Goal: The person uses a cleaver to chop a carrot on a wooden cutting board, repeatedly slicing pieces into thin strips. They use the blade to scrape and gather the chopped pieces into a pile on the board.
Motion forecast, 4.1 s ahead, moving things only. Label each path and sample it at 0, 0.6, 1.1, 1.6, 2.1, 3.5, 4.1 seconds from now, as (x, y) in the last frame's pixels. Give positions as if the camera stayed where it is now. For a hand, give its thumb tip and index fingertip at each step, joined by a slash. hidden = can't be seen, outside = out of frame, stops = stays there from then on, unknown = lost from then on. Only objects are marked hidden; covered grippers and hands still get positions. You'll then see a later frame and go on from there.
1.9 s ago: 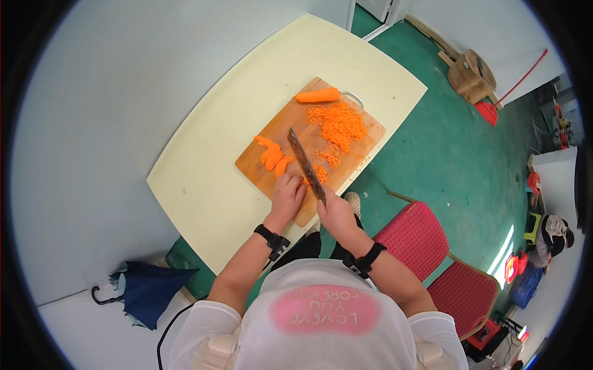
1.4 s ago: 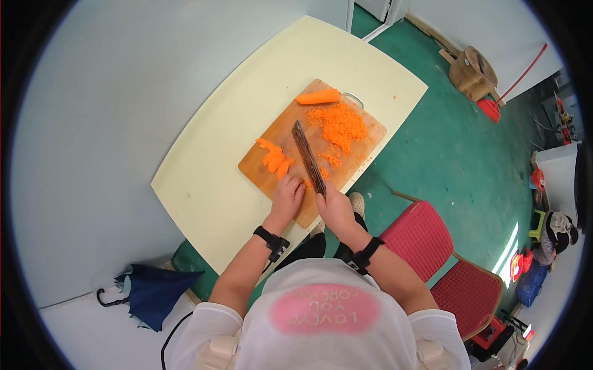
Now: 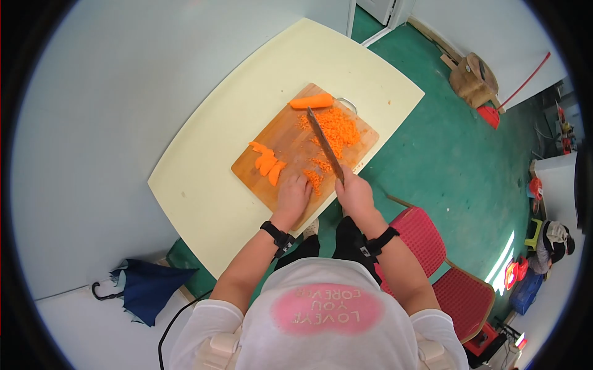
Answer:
steel cleaver: (327, 149) (330, 145) (316, 142) (324, 143) (317, 145) (296, 163) (294, 165)
small batch of diced carrot: (313, 179) (321, 164) (319, 160) (314, 171) stops
left hand: (309, 184)/(306, 182) (329, 170)/(326, 164) (327, 168)/(325, 164) (311, 173)/(309, 168) (295, 193)/(292, 187) (302, 190)/(301, 185) (288, 192)/(285, 190)
right hand: (338, 181)/(341, 169) (346, 177)/(348, 164) (332, 173)/(335, 165) (344, 172)/(343, 159) (338, 175)/(337, 163) (312, 194)/(312, 183) (312, 196)/(313, 184)

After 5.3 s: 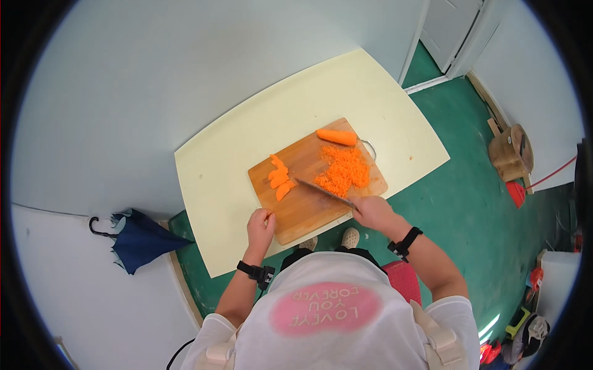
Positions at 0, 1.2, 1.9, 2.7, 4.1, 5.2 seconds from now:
steel cleaver: (328, 192) (371, 168) (360, 166) (350, 167) (344, 179) (326, 199)
stack of carrot slices: (282, 185) (282, 185) (281, 185) (282, 190) (302, 206) (301, 209)
left hand: (271, 215)/(271, 215) (295, 208)/(291, 197) (275, 184)/(272, 179) (282, 195)/(277, 190) (303, 219)/(300, 204) (281, 197)/(277, 190)
right hand: (356, 210)/(353, 204) (379, 191)/(377, 191) (370, 194)/(370, 192) (360, 194)/(362, 194) (358, 206)/(358, 201) (350, 220)/(349, 210)

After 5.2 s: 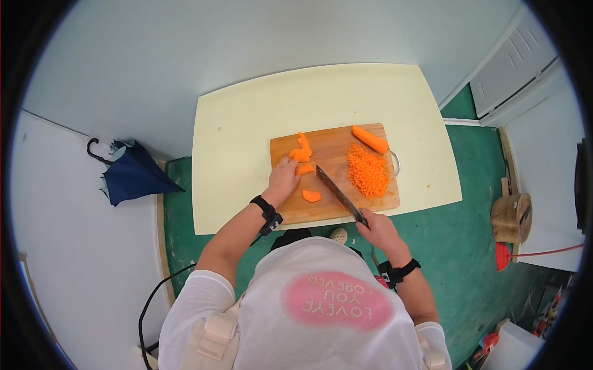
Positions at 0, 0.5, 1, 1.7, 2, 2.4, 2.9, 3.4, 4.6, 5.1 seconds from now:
steel cleaver: (342, 196) (342, 195) (343, 196) (333, 200) (331, 205) (331, 206) (313, 200) (312, 199) (296, 185) (302, 193)
left hand: (297, 177)/(295, 170) (297, 177)/(296, 167) (305, 195)/(306, 191) (306, 197)/(301, 191) (306, 198)/(303, 192) (311, 205)/(313, 198) stops
right hand: (358, 225)/(360, 214) (357, 225)/(359, 214) (357, 224)/(360, 216) (356, 227)/(356, 216) (354, 231)/(354, 221) (353, 233)/(353, 222) (337, 229)/(339, 218) (335, 228)/(338, 219) (321, 208)/(322, 204) (327, 218)/(328, 212)

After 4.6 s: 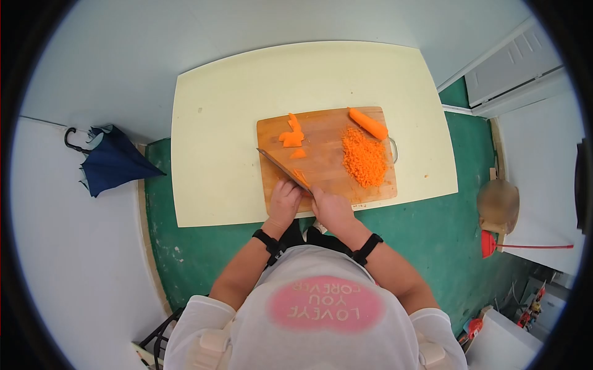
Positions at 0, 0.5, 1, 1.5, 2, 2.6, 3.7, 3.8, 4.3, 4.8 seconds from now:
steel cleaver: (287, 173) (294, 183) (291, 174) (289, 173) (297, 183) (296, 180) (292, 182) (282, 177) (290, 185) (285, 177)
right hand: (315, 199)/(316, 195) (322, 210)/(323, 203) (319, 202)/(319, 196) (315, 201)/(315, 192) (323, 211)/(324, 205) (321, 207)/(323, 200) (319, 209)/(321, 205) (312, 204)/(313, 199) (319, 213)/(321, 208) (312, 201)/(314, 198)

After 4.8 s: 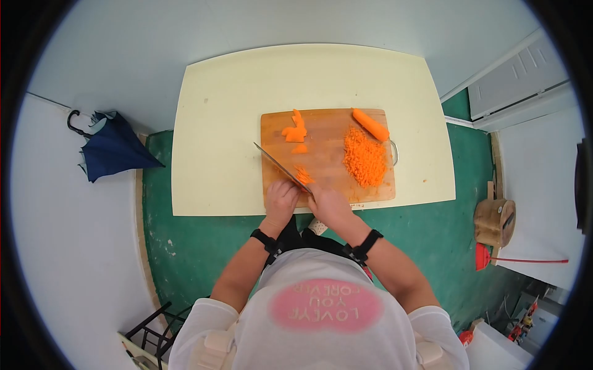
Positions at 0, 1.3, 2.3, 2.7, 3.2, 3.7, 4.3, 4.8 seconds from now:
steel cleaver: (285, 170) (288, 178) (340, 168) (339, 174) (328, 173) (330, 175) (320, 175) (308, 176)
small triangular carrot piece: (300, 149) (300, 149) (300, 149) (300, 149) (300, 149) (304, 151) (286, 192) (283, 176)
left hand: (298, 193)/(299, 187) (296, 195)/(295, 191) (302, 188)/(316, 173) (308, 184)/(313, 174) (307, 186)/(312, 175) (301, 151)/(303, 146) (283, 194)/(284, 190) (279, 178)/(281, 174)
right hand: (311, 196)/(313, 193) (314, 207)/(317, 202) (348, 202)/(351, 190) (341, 208)/(345, 200) (321, 206)/(327, 201) (322, 208)/(328, 202) (318, 214)/(324, 205) (312, 213)/(318, 203)

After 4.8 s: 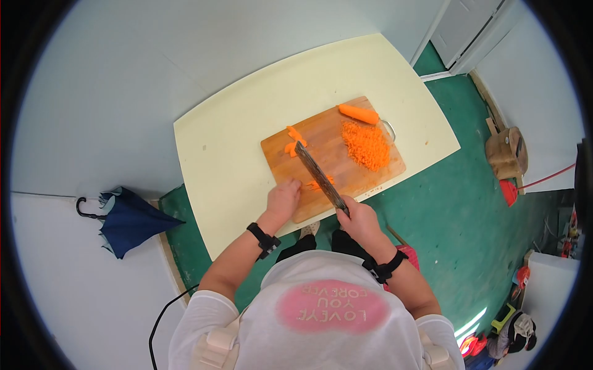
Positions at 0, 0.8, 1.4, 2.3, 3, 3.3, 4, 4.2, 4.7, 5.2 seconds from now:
steel cleaver: (322, 179) (348, 178) (334, 178) (375, 172) (375, 155) (351, 163) (359, 173) (359, 174) (330, 178) (323, 170)
small triangular carrot piece: (300, 189) (300, 153) hidden hidden hidden hidden hidden hidden hidden hidden
left hand: (298, 192)/(298, 188) (300, 159)/(297, 146) (326, 188)/(328, 182) (308, 170)/(310, 167) (316, 176)/(323, 177) (321, 155)/(341, 163) (319, 163)/(321, 169) (322, 172)/(322, 171) (327, 189)/(328, 178) (323, 187)/(326, 179)
right hand: (339, 210)/(340, 200) (357, 212)/(359, 202) (338, 215)/(346, 208) (381, 202)/(374, 204) (382, 194)/(368, 200) (368, 189)/(355, 195) (366, 197)/(361, 202) (362, 200)/(359, 206) (336, 212)/(344, 212) (333, 206)/(336, 207)

